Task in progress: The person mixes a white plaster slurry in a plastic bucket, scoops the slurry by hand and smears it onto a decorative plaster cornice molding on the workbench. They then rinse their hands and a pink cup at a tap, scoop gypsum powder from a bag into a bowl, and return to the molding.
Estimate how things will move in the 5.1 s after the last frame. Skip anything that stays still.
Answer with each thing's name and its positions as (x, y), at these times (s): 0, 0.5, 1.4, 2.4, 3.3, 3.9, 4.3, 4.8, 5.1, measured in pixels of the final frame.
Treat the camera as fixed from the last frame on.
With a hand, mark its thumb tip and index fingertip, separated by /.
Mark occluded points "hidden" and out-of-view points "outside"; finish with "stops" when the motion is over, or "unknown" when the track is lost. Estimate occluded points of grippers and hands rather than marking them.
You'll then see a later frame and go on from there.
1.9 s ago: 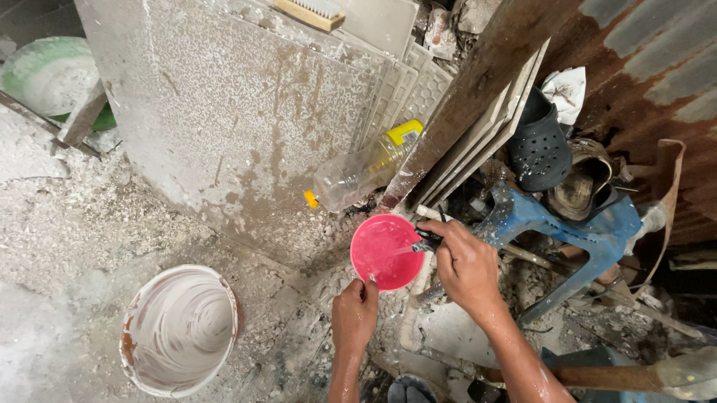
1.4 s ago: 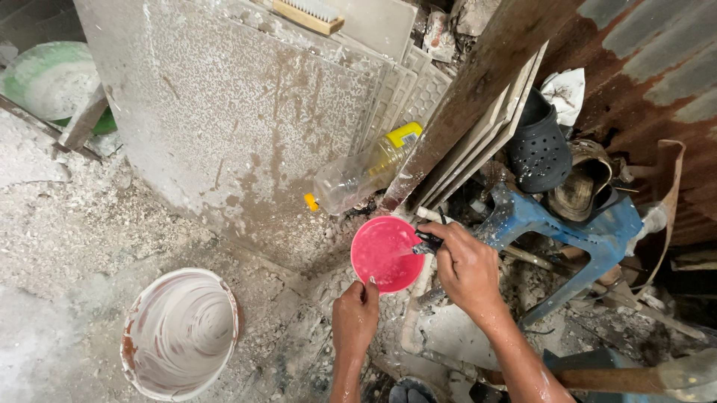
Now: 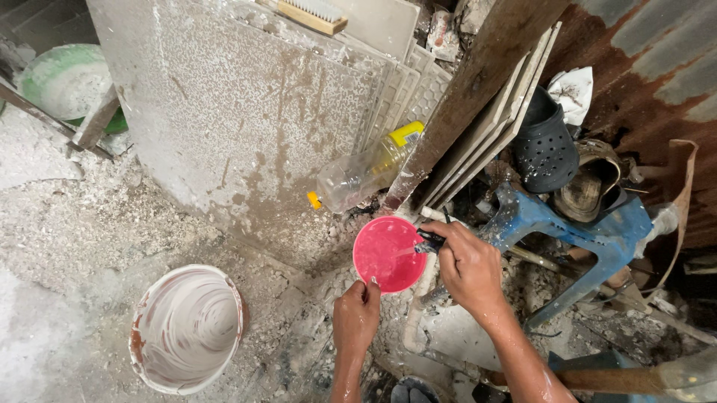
pink plastic dipper cup: (390, 254) (392, 253) (396, 254) (260, 292) (123, 402) (147, 347) (221, 279) (401, 266) (400, 253)
plaster-coated plastic bucket: (186, 329) (186, 329) (186, 329) (186, 329) (213, 308) (226, 301) (212, 310) stops
left hand: (373, 282)/(370, 297) (374, 281)/(372, 297) (380, 281)/(377, 296) (258, 333)/(263, 348) outside (193, 376)/(182, 381) (251, 313)/(244, 317) (387, 305)/(379, 302) (393, 293)/(384, 295)
right hand: (450, 246)/(428, 227) (453, 246)/(429, 226) (455, 243)/(432, 225) (315, 291)/(316, 294) (244, 308)/(249, 311) (251, 302)/(261, 287) (337, 293)/(327, 281) (442, 273)/(434, 252) (427, 234)/(428, 220)

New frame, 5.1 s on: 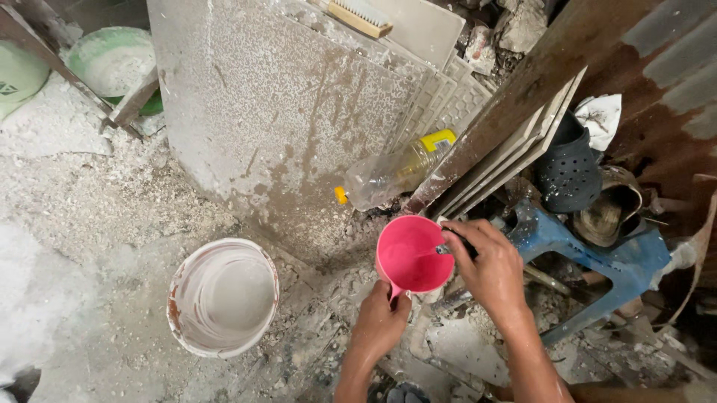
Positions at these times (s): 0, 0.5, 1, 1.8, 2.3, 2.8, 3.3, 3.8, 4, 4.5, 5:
pink plastic dipper cup: (414, 254) (409, 252) (408, 253) (403, 255) (401, 257) stops
left hand: (405, 292)/(395, 294) (397, 291)/(390, 295) (394, 289)/(385, 294) (387, 288)/(380, 296) (383, 287)/(378, 296) (380, 285)/(377, 293) stops
right hand: (446, 235)/(448, 222) (447, 237)/(445, 224) (458, 234)/(449, 224) (460, 235)/(452, 225) (469, 238)/(454, 222) (473, 242)/(453, 224) (473, 242)/(451, 226) (474, 242)/(452, 226) (474, 242)/(451, 226) (475, 242)/(451, 228) (483, 259)/(465, 270)

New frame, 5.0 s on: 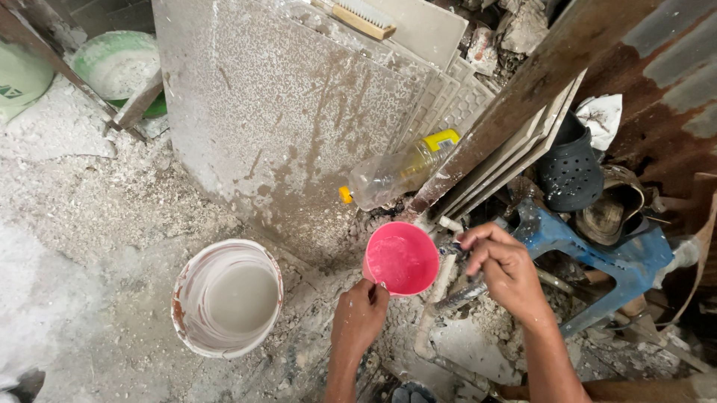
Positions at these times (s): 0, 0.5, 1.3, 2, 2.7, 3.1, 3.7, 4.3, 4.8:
pink plastic dipper cup: (401, 259) (318, 265) (186, 303) outside (413, 2) (381, 12) hidden hidden hidden
plaster-coated plastic bucket: (227, 298) (227, 298) (227, 298) (227, 298) (201, 299) (120, 344) outside outside outside
left hand: (383, 286)/(380, 297) (316, 302)/(309, 310) (208, 348)/(206, 334) (389, 10)/outside (160, 294)/(150, 306) (48, 377)/outside outside outside outside
right hand: (489, 259)/(471, 271) (387, 309)/(389, 313) (306, 273)/(299, 267) (382, 293)/(371, 288) (232, 268)/(248, 270) (192, 272)/(216, 260) outside outside outside

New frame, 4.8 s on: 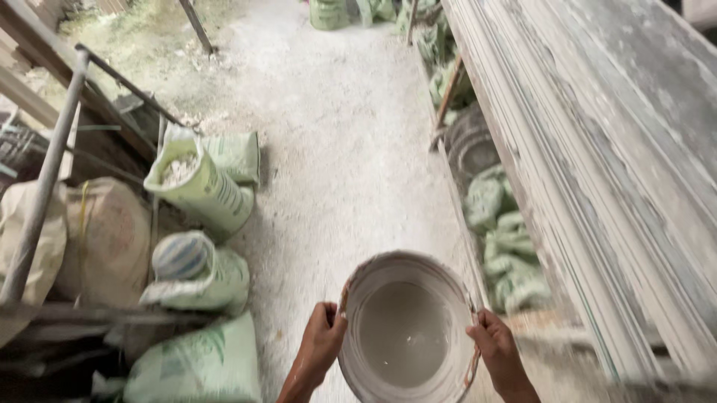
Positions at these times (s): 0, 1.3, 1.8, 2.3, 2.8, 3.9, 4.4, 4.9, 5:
plaster-coated plastic bucket: (407, 329) (317, 4) outside (329, 20) (348, 42) (344, 28) stops
open light green sack of gypsum powder: (328, 11) (328, 11) (328, 11) (328, 11) (328, 11) (326, 6) (324, 0) stops
left hand: (344, 314)/(341, 315) (289, 8)/(288, 16) outside (317, 16)/(318, 17) (340, 37)/(342, 37) outside outside outside outside
right hand: (471, 328)/(478, 335) (351, 15)/(355, 16) (335, 7)/(336, 8) (346, 30)/(346, 33) (362, 51)/(364, 55) (326, 34)/(330, 36) (330, 34)/(334, 36) (352, 45)/(356, 47) (351, 48)/(355, 50)

